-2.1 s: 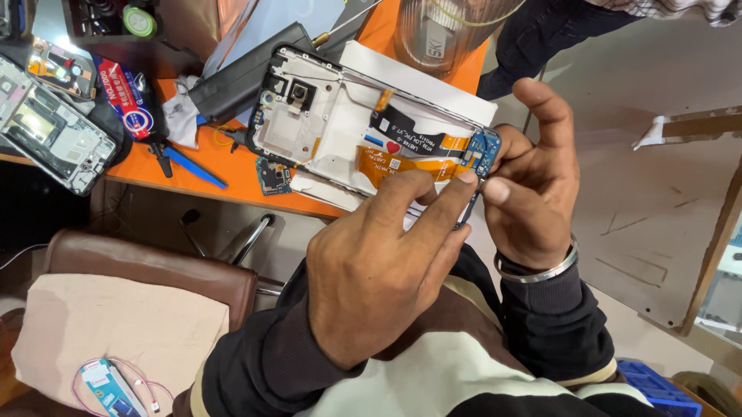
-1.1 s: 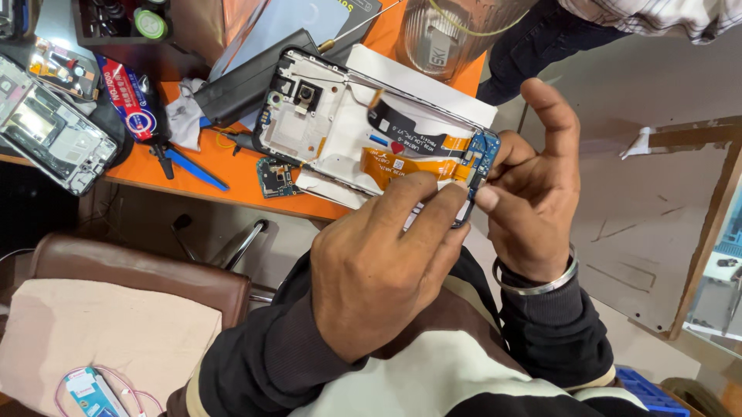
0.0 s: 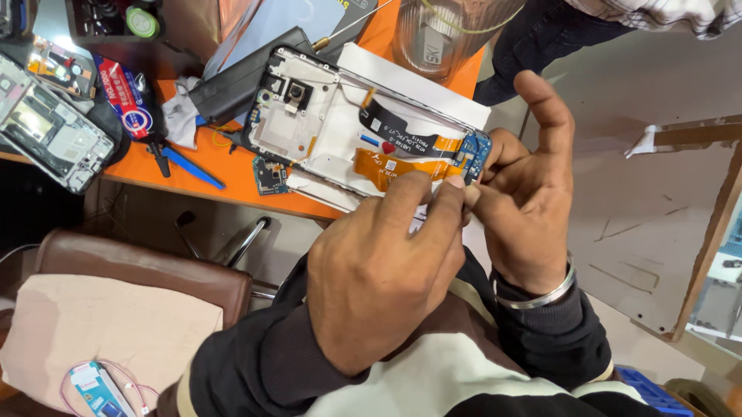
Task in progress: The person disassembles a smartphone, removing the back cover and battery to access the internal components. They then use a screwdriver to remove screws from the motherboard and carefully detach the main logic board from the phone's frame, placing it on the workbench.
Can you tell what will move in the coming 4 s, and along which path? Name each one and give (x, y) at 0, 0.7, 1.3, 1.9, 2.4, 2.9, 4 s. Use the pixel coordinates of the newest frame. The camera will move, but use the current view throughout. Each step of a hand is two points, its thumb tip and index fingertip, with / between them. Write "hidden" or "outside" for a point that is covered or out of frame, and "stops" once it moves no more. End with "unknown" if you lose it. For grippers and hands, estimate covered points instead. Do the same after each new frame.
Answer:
open smartphone frame with orange flex cables: (369, 137) (369, 137) (388, 143) stops
green phone motherboard: (271, 176) (271, 176) (271, 176) (271, 176) (271, 176) (271, 176) (287, 190)
left hand: (455, 229)/(455, 185) (458, 232)/(459, 182) (353, 258)/(345, 237) (228, 306)/(242, 305) (204, 362)/(205, 369) (201, 351)/(197, 353) (281, 213)/(254, 166)
right hand: (466, 187)/(527, 88) (473, 166)/(529, 76) (569, 136)/(560, 87) (491, 177)/(491, 166) (495, 176)/(499, 161) (507, 187)/(517, 166) (473, 184)/(481, 165)

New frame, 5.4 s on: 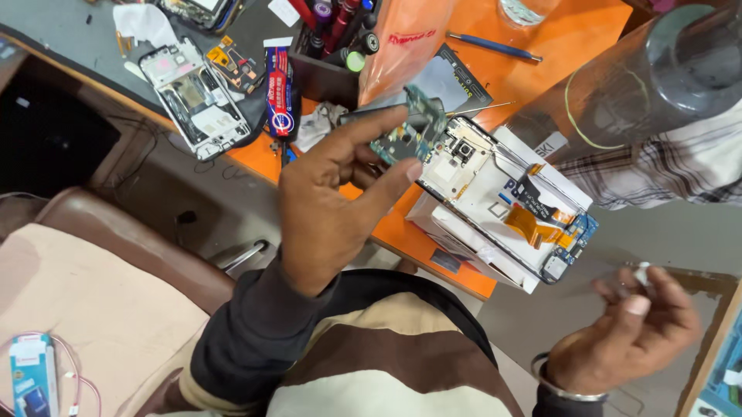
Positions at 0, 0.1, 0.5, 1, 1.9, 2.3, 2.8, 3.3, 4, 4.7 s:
green phone motherboard: (410, 130) (419, 134) (436, 147) (452, 157) (441, 156) (447, 156) (451, 152) stops
left hand: (419, 168)/(403, 110) (426, 172)/(414, 115) (436, 190)/(431, 132) (454, 203)/(452, 140) (438, 207)/(422, 120) (423, 196)/(426, 136) (423, 179)/(429, 134) (455, 210)/(424, 123) (453, 182)/(427, 124) (462, 195)/(429, 129)
right hand: (638, 300)/(663, 288) (661, 298)/(691, 288) (641, 287)/(677, 278) (629, 282)/(658, 275) (502, 278)/(620, 221) (503, 281)/(618, 224) (504, 284)/(618, 226) (576, 190)/(581, 155) (494, 162)/(458, 101) (485, 130)/(457, 88)

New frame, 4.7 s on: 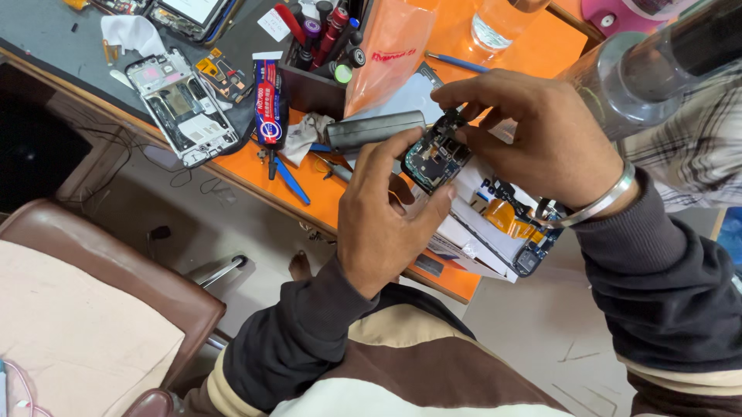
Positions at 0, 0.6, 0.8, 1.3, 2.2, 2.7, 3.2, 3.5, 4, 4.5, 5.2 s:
left hand: (447, 194)/(417, 133) (431, 171)/(424, 138) (427, 173)/(420, 141) (454, 199)/(421, 135) (446, 189)/(422, 135) (430, 181)/(424, 134) (443, 189)/(424, 127) (433, 177)/(424, 129) (427, 164)/(422, 126) (435, 177)/(424, 126) (432, 180)/(422, 117)
right hand: (468, 135)/(443, 96) (477, 120)/(453, 97) (486, 131)/(452, 93) (470, 169)/(440, 109) (466, 173)/(439, 106) (468, 172)/(439, 103) (469, 169)/(446, 111) (467, 172)/(444, 116) (468, 173)/(445, 117) (466, 178)/(443, 117) (467, 177)/(449, 114)

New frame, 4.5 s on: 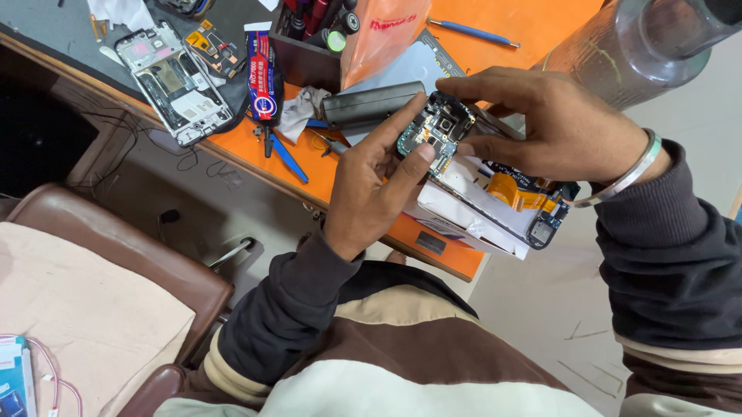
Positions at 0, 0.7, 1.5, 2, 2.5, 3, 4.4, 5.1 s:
open smartphone frame with orange flex cables: (487, 173) (488, 170) (486, 172) (443, 185) (432, 307) (473, 297) (476, 317) (465, 313)
green phone motherboard: (436, 133) (439, 130) (434, 127) (399, 115) (440, 244) (497, 254) (489, 268) (479, 272)
left hand: (433, 150)/(423, 96) (429, 152)/(419, 85) (405, 131)/(423, 93) (356, 107)/(394, 74) (412, 220)/(449, 204) (476, 224)/(503, 220) (481, 273)/(499, 240) (454, 253)/(488, 243)
right hand: (467, 150)/(443, 84) (468, 149)/(449, 81) (462, 149)/(441, 71) (497, 78)/(473, 26) (501, 244)/(495, 214) (540, 282)/(551, 249) (546, 257)/(536, 251) (532, 253)/(523, 242)

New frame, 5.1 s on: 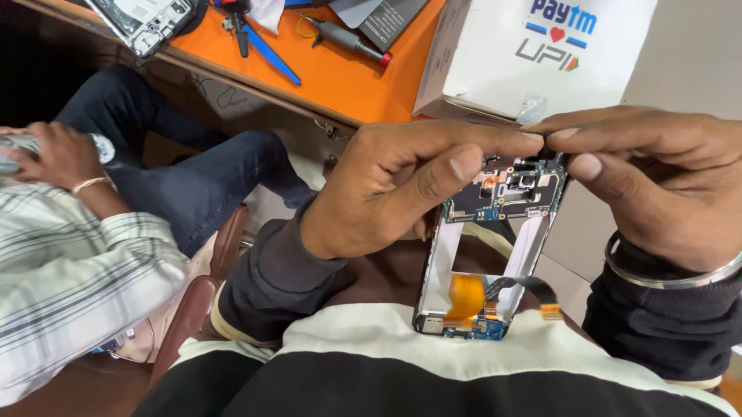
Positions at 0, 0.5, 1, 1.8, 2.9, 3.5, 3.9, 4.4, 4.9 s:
open smartphone frame with orange flex cables: (487, 240) (490, 231) (495, 235) (492, 226) (489, 223) (488, 221) (485, 219) (483, 211) (483, 210)
green phone motherboard: (506, 189) (515, 171) (519, 171) (524, 157) (521, 157) (520, 155) (518, 155) (516, 152) (514, 149)
left hand: (470, 167)/(519, 150) (470, 223)/(515, 117) (468, 218)/(519, 115) (473, 210)/(510, 97) (477, 143)/(512, 137) (477, 128)/(509, 135) (481, 123)/(507, 137) (479, 122)/(508, 134) (479, 122)/(509, 126)
right hand: (582, 158)/(570, 145) (600, 151)/(588, 138) (606, 151)/(592, 138) (612, 151)/(605, 132) (603, 147)/(596, 131) (600, 145)/(592, 133) (596, 147)/(589, 133) (591, 142)/(581, 128) (589, 141)/(580, 128)

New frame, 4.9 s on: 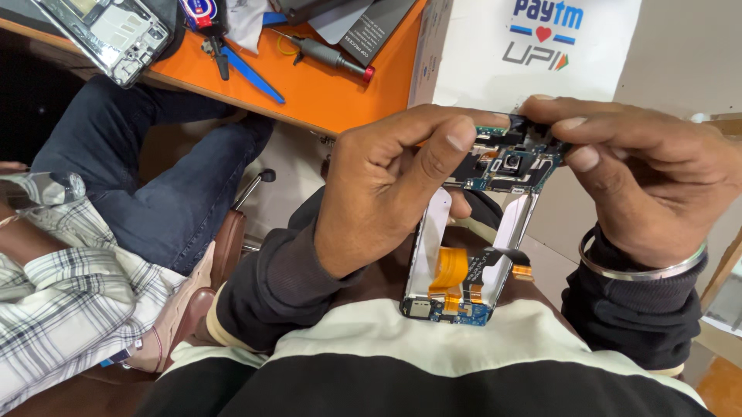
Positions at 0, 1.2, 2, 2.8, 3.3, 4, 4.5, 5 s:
open smartphone frame with orange flex cables: (477, 220) (472, 224) (469, 225) (472, 231) (471, 240) stops
green phone motherboard: (504, 156) (496, 162) (492, 161) (494, 173) (488, 177) (490, 185) stops
left hand: (464, 136)/(497, 132) (466, 155)/(480, 119) (465, 157)/(475, 106) (454, 196)/(467, 106) (457, 187)/(469, 118) (455, 200)/(470, 117) (457, 170)/(475, 132) (454, 169)/(463, 174)
right hand: (582, 143)/(572, 128) (573, 164)/(604, 128) (545, 175)/(594, 123) (545, 187)/(601, 156) (540, 194)/(565, 169) (548, 187)/(543, 145) (556, 192)/(554, 169) (556, 186)/(554, 160)

